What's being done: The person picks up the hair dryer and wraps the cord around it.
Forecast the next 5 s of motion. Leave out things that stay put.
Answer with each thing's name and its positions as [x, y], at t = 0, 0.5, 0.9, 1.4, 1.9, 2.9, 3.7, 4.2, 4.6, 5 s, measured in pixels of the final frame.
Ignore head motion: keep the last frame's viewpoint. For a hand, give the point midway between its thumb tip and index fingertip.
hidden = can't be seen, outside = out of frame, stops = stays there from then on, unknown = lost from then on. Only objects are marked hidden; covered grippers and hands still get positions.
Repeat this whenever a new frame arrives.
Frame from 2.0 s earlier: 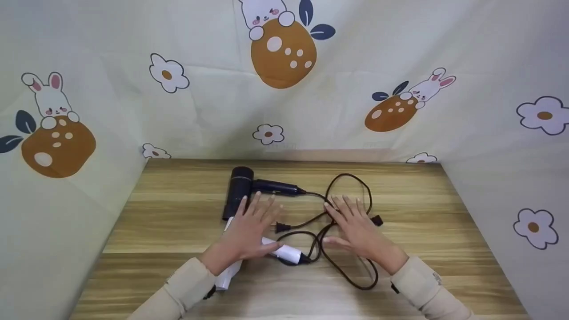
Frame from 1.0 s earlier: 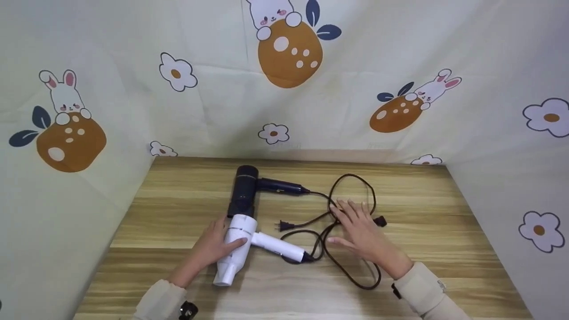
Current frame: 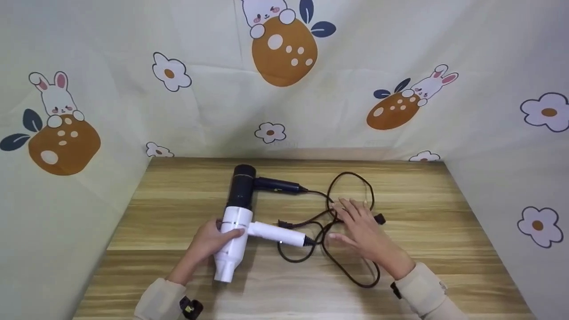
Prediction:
white hair dryer: [250, 233] [253, 216] [263, 207] [276, 204] [281, 208] [278, 220] [274, 214] [270, 206] [273, 212] [280, 219]
left hand: [229, 228] [234, 213] [241, 205] [255, 201] [259, 202] [259, 212] [253, 209] [248, 201] [254, 205] [263, 212]
right hand: [328, 221] [346, 208] [341, 203] [340, 208] [324, 221] [346, 212] [343, 215] [326, 223] [339, 224] [346, 218]

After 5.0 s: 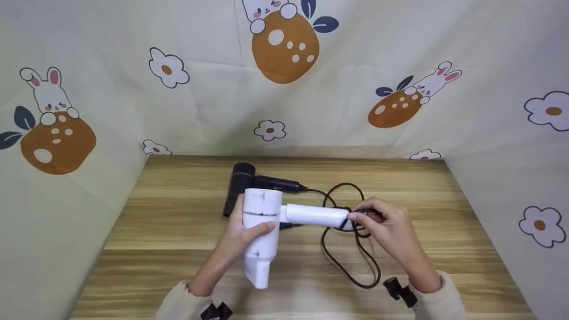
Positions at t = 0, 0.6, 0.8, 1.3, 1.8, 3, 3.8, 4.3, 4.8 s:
white hair dryer: [281, 220] [281, 226] [282, 225] [277, 214] [271, 207] [285, 224] [282, 219] [276, 209] [275, 208]
left hand: [263, 212] [263, 217] [263, 216] [257, 209] [250, 203] [268, 216] [262, 214] [254, 205] [255, 203]
right hand: [348, 218] [348, 218] [346, 213] [332, 217] [322, 238] [344, 214] [336, 212] [318, 222] [315, 229]

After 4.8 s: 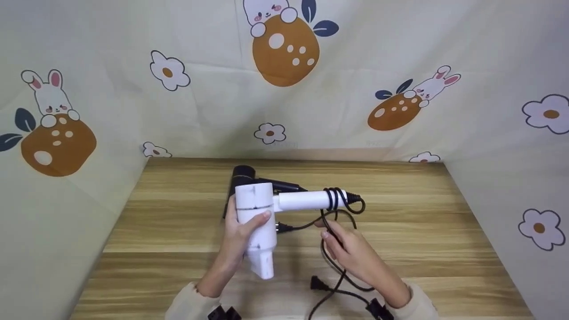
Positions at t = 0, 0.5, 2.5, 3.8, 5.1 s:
white hair dryer: [276, 211] [273, 210] [280, 217] [291, 224] [282, 218]
left hand: [255, 206] [252, 204] [261, 212] [272, 215] [262, 213]
right hand: [315, 232] [327, 234] [331, 223] [339, 229] [336, 226]

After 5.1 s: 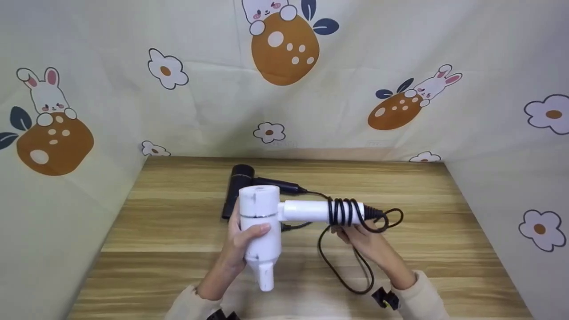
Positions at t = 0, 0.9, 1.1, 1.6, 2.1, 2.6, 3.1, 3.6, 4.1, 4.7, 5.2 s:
white hair dryer: [281, 219] [276, 213] [279, 217] [291, 233] [293, 240] [288, 235] [283, 222] [278, 215] [287, 223] [293, 238] [289, 238]
left hand: [260, 214] [254, 209] [258, 211] [273, 223] [277, 226] [271, 226] [263, 216] [257, 210] [267, 215] [277, 228] [271, 227]
right hand: [335, 227] [321, 245] [328, 241] [340, 234] [346, 229] [342, 220] [323, 234] [314, 242] [325, 240] [334, 235] [340, 224]

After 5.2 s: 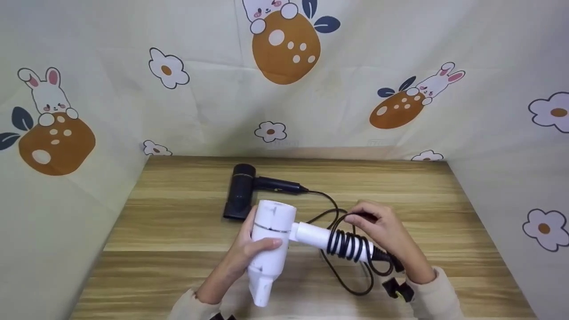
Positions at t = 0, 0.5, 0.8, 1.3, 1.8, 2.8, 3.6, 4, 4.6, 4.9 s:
white hair dryer: [291, 237] [285, 225] [282, 219] [283, 217] [291, 225] [295, 239] [289, 221] [291, 222] [295, 236] [300, 243]
left hand: [272, 227] [265, 219] [262, 214] [262, 211] [272, 217] [278, 227] [269, 215] [270, 215] [281, 222] [286, 227]
right hand: [341, 223] [326, 236] [308, 240] [316, 248] [332, 233] [337, 226] [308, 236] [310, 245] [323, 242] [327, 244]

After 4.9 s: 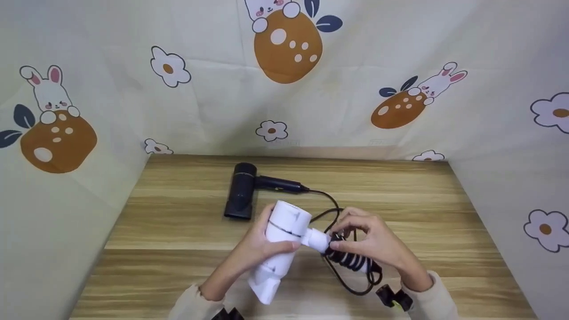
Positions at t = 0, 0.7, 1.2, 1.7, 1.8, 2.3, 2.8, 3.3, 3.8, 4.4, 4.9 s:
white hair dryer: [300, 242] [305, 248] [324, 225] [377, 191] [385, 190] [398, 187] stops
left hand: [287, 226] [292, 234] [282, 225] [278, 238] [280, 238] [285, 242] [286, 245] [270, 218] [234, 183] stops
right hand: [328, 243] [321, 253] [331, 238] [373, 210] [378, 209] [389, 203] [391, 204] [382, 200] [353, 212] [339, 224] [342, 225]

